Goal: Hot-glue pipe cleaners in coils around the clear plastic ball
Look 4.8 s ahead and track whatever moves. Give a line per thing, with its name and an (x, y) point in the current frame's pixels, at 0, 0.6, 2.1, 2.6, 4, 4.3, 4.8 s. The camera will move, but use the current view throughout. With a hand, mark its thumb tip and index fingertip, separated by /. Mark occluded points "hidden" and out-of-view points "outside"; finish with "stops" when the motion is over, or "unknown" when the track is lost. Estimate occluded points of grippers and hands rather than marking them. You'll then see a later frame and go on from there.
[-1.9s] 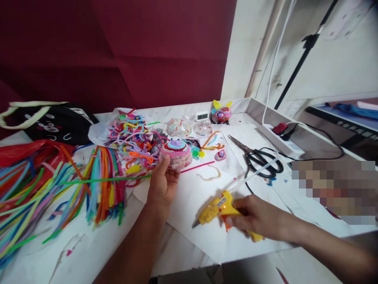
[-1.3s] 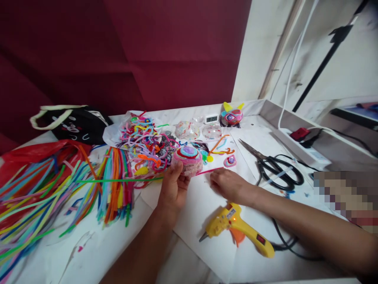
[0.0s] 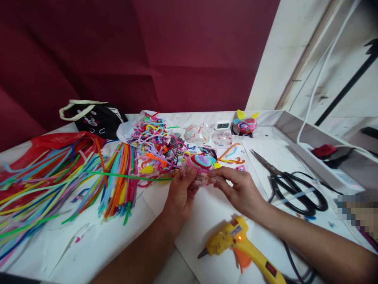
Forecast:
beige pipe cleaner: (209, 178) (208, 178) (212, 187) (214, 189) (214, 189) (212, 194) (219, 196)
left hand: (199, 169)/(193, 170) (202, 172)/(191, 173) (208, 175)/(192, 169) (209, 175)/(192, 169) (206, 174)/(190, 169) stops

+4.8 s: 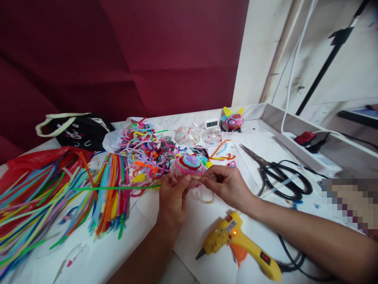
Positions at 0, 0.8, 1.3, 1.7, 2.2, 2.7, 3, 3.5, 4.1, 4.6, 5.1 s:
beige pipe cleaner: (211, 196) (216, 197) (213, 193) (221, 193) (223, 195) (218, 192) (218, 192) stops
left hand: (193, 175)/(183, 171) (195, 175)/(184, 171) (191, 173)/(184, 169) (190, 173)/(185, 168) (191, 175)/(186, 167) stops
right hand: (200, 179)/(202, 184) (201, 180)/(207, 183) (199, 181)/(204, 180) (201, 176)/(206, 179) (202, 178)/(207, 180) (199, 178)/(209, 168) (197, 175)/(208, 162) (200, 178)/(210, 161) (201, 174)/(208, 161) stops

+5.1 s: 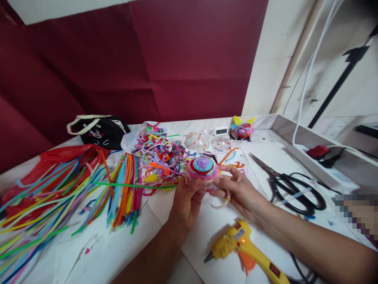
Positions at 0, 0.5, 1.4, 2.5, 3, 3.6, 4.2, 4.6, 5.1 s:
plastic ball covered in colorful coils: (203, 172) (202, 173) (204, 171) (205, 171) (205, 171) (204, 172) (202, 170) (197, 170) (191, 167)
beige pipe cleaner: (228, 194) (227, 194) (228, 195) (230, 196) (229, 194) (229, 195) (230, 194) (223, 192) (212, 185)
left hand: (203, 178)/(198, 168) (209, 182)/(200, 168) (200, 175)/(200, 170) (200, 175)/(200, 169) (199, 174)/(199, 168) (197, 173)/(198, 168) (199, 173)/(196, 165) (197, 172)/(191, 166) (187, 167)/(181, 170)
right hand: (212, 179)/(218, 165) (212, 183)/(219, 164) (213, 179)/(219, 165) (215, 179)/(225, 166) (214, 181)/(223, 166) (214, 182)/(221, 167) (212, 181)/(221, 168) (219, 176)/(223, 172) (267, 263)/(262, 257)

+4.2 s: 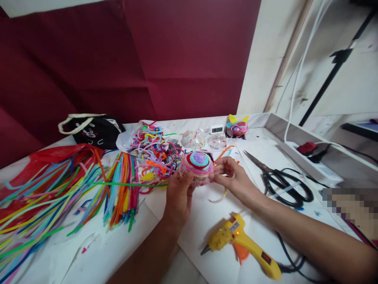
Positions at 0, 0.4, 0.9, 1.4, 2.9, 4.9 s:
plastic ball covered in colorful coils: (198, 167) (193, 167) (187, 164) hidden (191, 164) (200, 169)
yellow hot glue gun: (237, 234) (237, 234) (237, 234) (234, 235) hidden (247, 214)
beige pipe cleaner: (225, 189) (218, 188) (208, 182) hidden (211, 200) (222, 211)
left hand: (195, 170)/(192, 162) (193, 169)/(187, 163) (183, 164)/(178, 168) unknown
right hand: (207, 177)/(217, 165) (214, 172)/(218, 169) (260, 253)/(255, 248) (255, 253)/(250, 250) unknown

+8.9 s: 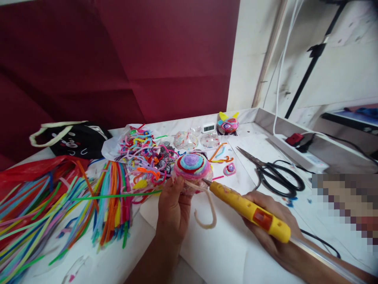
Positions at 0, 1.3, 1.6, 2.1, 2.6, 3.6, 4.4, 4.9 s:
plastic ball covered in colorful coils: (193, 170) (175, 168) (177, 169) (182, 172) (186, 173) (192, 175) (195, 176) (196, 177)
yellow hot glue gun: (248, 209) (236, 200) (230, 200) (223, 203) stops
beige pipe cleaner: (211, 205) (196, 191) (199, 190) (200, 182) (202, 177) (206, 179) (210, 181) (212, 182)
left hand: (184, 176)/(183, 173) (169, 171)/(165, 177) (170, 171)/(169, 174) (181, 174)/(176, 169) (182, 173)/(178, 164) (184, 171)/(182, 165) (184, 170)/(184, 163) (185, 170)/(184, 162)
right hand: (245, 213)/(241, 206) (229, 212)/(233, 207) (234, 203)/(236, 198) (204, 187)/(203, 185) (208, 179)/(207, 184) (204, 181)/(208, 182) (207, 184)/(215, 184) (211, 188)/(217, 186)

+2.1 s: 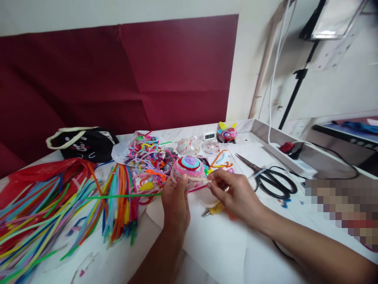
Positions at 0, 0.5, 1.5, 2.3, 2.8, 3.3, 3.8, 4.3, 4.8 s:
plastic ball covered in colorful coils: (190, 171) (193, 173) (197, 175) (199, 177) (200, 178) (201, 177) (201, 175) (211, 177) (218, 182)
beige pipe cleaner: (205, 181) (206, 177) (209, 179) (213, 180) (215, 180) (212, 181) (212, 183) hidden hidden
left hand: (189, 173)/(184, 169) (190, 172)/(185, 165) (191, 171)/(189, 167) (190, 171)/(190, 165) (191, 171)/(190, 165) (189, 170)/(188, 162) (190, 174)/(190, 164) (202, 184)/(201, 168) (207, 191)/(205, 175)
right hand: (209, 185)/(207, 184) (211, 178)/(211, 183) (208, 180)/(211, 182) (211, 182)/(217, 183) (215, 185)/(219, 185) (213, 185)/(222, 175) (215, 185)/(216, 166) (225, 192)/(227, 167) (233, 198)/(237, 172)

